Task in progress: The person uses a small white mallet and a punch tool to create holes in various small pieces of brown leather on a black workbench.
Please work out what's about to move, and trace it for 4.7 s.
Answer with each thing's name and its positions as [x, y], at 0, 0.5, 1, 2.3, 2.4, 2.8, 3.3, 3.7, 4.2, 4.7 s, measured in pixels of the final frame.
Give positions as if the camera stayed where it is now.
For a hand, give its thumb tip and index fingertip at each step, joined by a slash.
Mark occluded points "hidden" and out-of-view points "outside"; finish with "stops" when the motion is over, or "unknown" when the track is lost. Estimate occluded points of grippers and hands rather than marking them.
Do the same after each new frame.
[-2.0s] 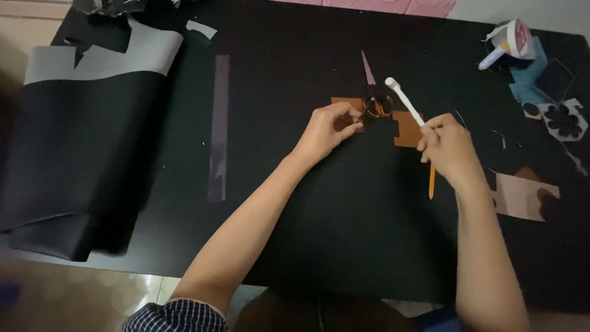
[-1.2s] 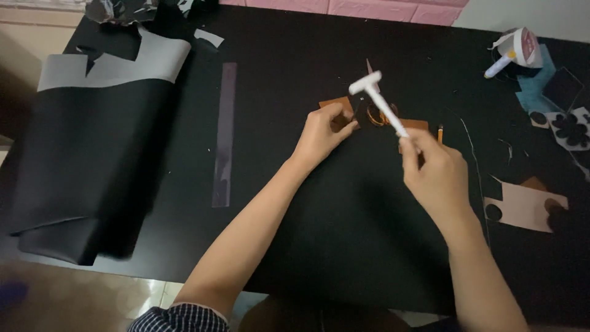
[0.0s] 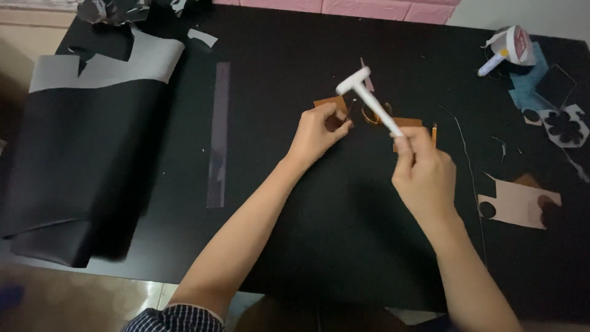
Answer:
small white mallet: [374, 105] [382, 101] [377, 105] [400, 122] stops
metal punch tool: [350, 110] [351, 110] [351, 109] hidden hidden [357, 110] [352, 111] [360, 113] [366, 112] [362, 114]
left hand: [350, 125]/[345, 121] [350, 124]/[344, 121] [350, 124]/[343, 120] [350, 126]/[347, 124] [349, 128]/[350, 124] [323, 108]/[328, 100] [344, 126]/[344, 116] stops
right hand: [401, 138]/[397, 139] [408, 138]/[401, 138] [404, 140]/[399, 141] [341, 109]/[350, 118] [344, 109]/[355, 119] [342, 106]/[348, 125] [341, 109]/[346, 130] [353, 109]/[353, 128] [357, 107]/[356, 121] [353, 111]/[356, 123]

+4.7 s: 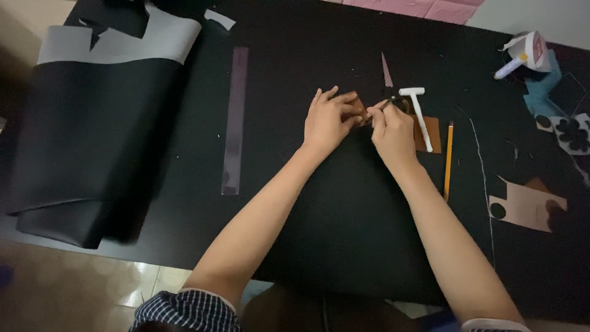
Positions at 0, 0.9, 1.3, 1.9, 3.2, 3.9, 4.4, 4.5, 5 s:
small white mallet: [420, 118] [420, 118] [419, 114] [419, 98] [415, 97] [399, 105] [405, 105] [425, 88] [430, 112]
left hand: [361, 120]/[361, 111] [375, 108]/[383, 100] [381, 109]/[381, 101] [375, 116]/[375, 107] stops
right hand: [371, 104]/[373, 117] [371, 107]/[375, 122] [402, 120]/[416, 117] [442, 128]/[431, 129] [434, 130]/[428, 124] [418, 136]/[414, 145] [419, 135]/[419, 142] [436, 128]/[430, 133] [429, 129]/[433, 138]

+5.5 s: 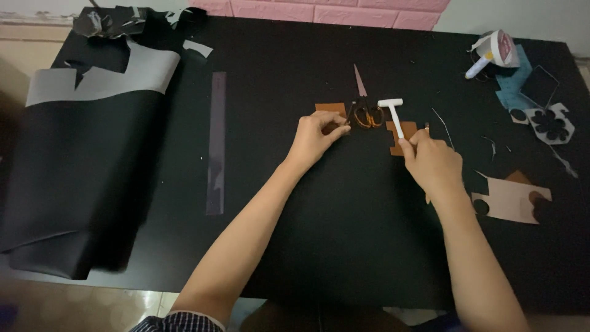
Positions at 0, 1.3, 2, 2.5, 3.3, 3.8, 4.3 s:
small white mallet: [397, 125] [380, 108] [415, 117] [407, 125] stops
metal punch tool: [350, 113] [351, 115] [351, 114] [353, 129] [355, 126] stops
rectangular brown leather piece: [330, 115] [330, 115] [330, 115] [333, 125] [338, 131] [340, 134] [336, 123]
left hand: [350, 129]/[348, 123] [351, 130]/[348, 123] [350, 130]/[349, 124] [354, 138]/[352, 134] [343, 144]/[347, 134] [340, 141]/[346, 135] [340, 135]/[337, 120]
right hand: [400, 142]/[412, 147] [397, 136]/[393, 140] [416, 131]/[420, 139] [347, 133]/[357, 122] [344, 121]/[351, 138] [352, 125]/[352, 134] [350, 128]/[347, 132]

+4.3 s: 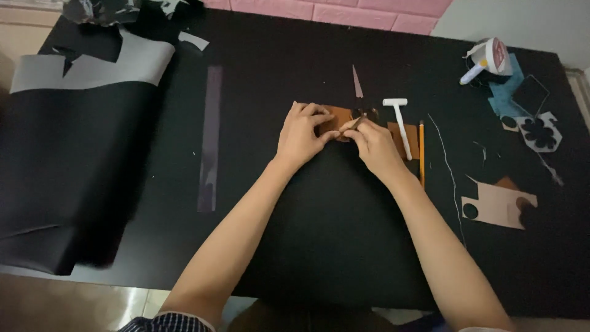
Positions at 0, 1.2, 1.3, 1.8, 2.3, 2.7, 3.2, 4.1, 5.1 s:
small white mallet: [402, 127] [402, 127] [402, 127] [402, 127] [402, 127] [402, 127] [402, 126] [383, 98] [373, 123]
metal punch tool: [355, 124] [360, 121] [360, 121] [363, 120] [361, 121] [359, 125] [367, 121] [358, 124] [357, 125]
left hand: [335, 134]/[332, 119] [336, 133]/[332, 117] [336, 133]/[331, 118] [336, 134]/[332, 117] [334, 132]/[332, 117] [364, 124]/[366, 113] [367, 129]/[366, 122] [356, 133]/[351, 131] [358, 134]/[352, 131]
right hand: [346, 127]/[343, 131] [348, 123]/[353, 136] [348, 122]/[353, 137] [350, 122]/[351, 134] [349, 123]/[354, 136] [355, 126]/[353, 137] [395, 134]/[407, 137] [397, 134]/[393, 135] [391, 149]/[390, 157]

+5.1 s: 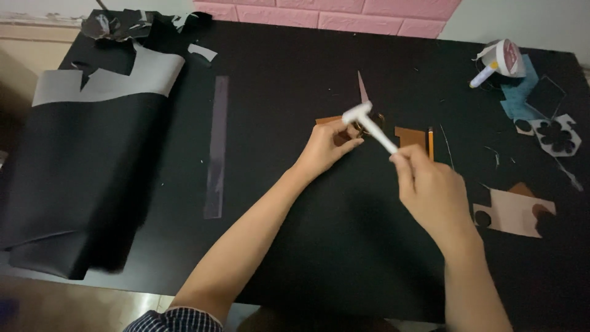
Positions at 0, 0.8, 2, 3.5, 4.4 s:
small white mallet: [376, 132] [385, 121] [403, 138] stops
metal punch tool: [361, 133] [360, 133] [370, 143] [368, 142] [372, 137]
rectangular brown leather piece: [335, 130] [333, 130] [343, 139] [345, 139] [353, 146]
left hand: [362, 142]/[356, 139] [362, 142]/[357, 138] [365, 155]/[365, 151] [352, 152]/[345, 133] [346, 144]/[343, 139]
right hand: [394, 157]/[395, 166] [397, 154]/[400, 163] [363, 150]/[373, 151] [358, 143]/[367, 157] [361, 139]/[361, 144]

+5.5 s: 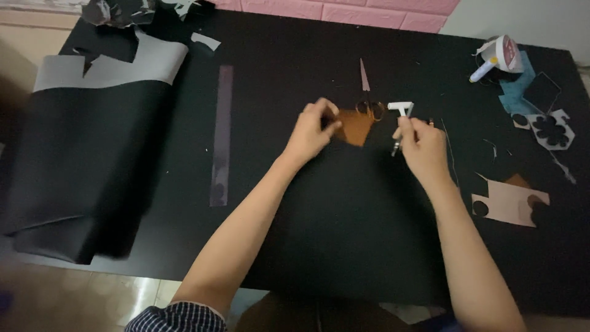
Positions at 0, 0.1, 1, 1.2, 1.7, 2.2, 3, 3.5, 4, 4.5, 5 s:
small white mallet: [405, 123] [405, 123] [436, 111] [434, 113] [409, 126] [403, 122] stops
metal punch tool: [399, 144] [415, 128] [453, 126] [450, 126] [420, 135] [415, 137] [410, 134] [408, 136] [373, 140] [374, 139] [365, 138]
rectangular brown leather piece: [351, 127] [328, 105] [269, 92] stops
notched brown leather piece: [415, 136] [415, 136] [417, 136] [393, 140] [350, 164] [344, 158] [320, 144] [331, 149] [342, 151] [352, 157] [347, 150]
left hand: [341, 125]/[336, 116] [318, 107]/[315, 95] [413, 172]/[417, 148] [392, 171]/[395, 151] [332, 160]/[336, 139] [334, 163]/[333, 138] [313, 130]/[313, 123] [322, 152]/[332, 149] [332, 156]/[338, 150] [350, 160]/[356, 155] [346, 158]/[344, 150]
right hand: [397, 119]/[393, 140] [412, 115]/[406, 132] [431, 126]/[439, 131] [435, 122]/[437, 128] [409, 133]/[417, 136] [402, 135]/[414, 137] [397, 124]/[393, 136] [424, 113]/[391, 137] [357, 144]/[356, 145] [360, 140]/[361, 148] [354, 139]/[357, 148]

